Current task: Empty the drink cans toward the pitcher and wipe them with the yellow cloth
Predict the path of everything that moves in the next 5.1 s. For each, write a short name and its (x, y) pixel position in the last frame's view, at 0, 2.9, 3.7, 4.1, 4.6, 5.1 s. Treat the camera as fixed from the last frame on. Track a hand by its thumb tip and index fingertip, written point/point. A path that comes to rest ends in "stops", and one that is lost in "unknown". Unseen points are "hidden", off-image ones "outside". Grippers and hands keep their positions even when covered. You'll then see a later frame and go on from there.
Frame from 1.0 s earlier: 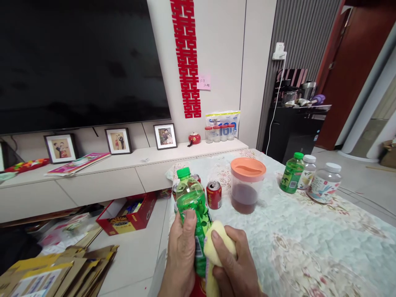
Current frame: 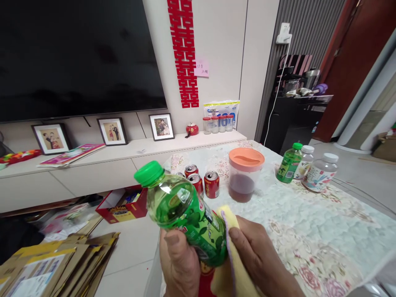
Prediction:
green tea bottle: (186, 216) (305, 172) stops
yellow cloth: (231, 260) (261, 248) stops
red scalloped bowl: (206, 280) (206, 280) (206, 280) (206, 280) (206, 280) (217, 251)
right hand: (231, 225)/(225, 241) (294, 185)/(302, 185) (301, 196)/(308, 197) (300, 200)/(301, 201) (299, 199)/(300, 200) (295, 199)/(301, 200)

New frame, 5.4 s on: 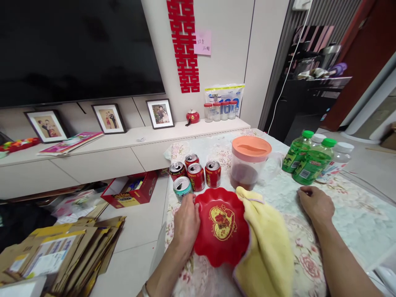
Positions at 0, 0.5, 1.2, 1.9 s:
yellow cloth: (266, 245) (266, 245) (266, 245) (281, 230)
left hand: (193, 204)/(197, 200) (195, 208)/(198, 209) (214, 174)/(215, 164) (216, 180)/(213, 159)
right hand: (297, 189)/(302, 190) (299, 190)/(301, 190) (268, 203)/(263, 194) (277, 206)/(273, 192)

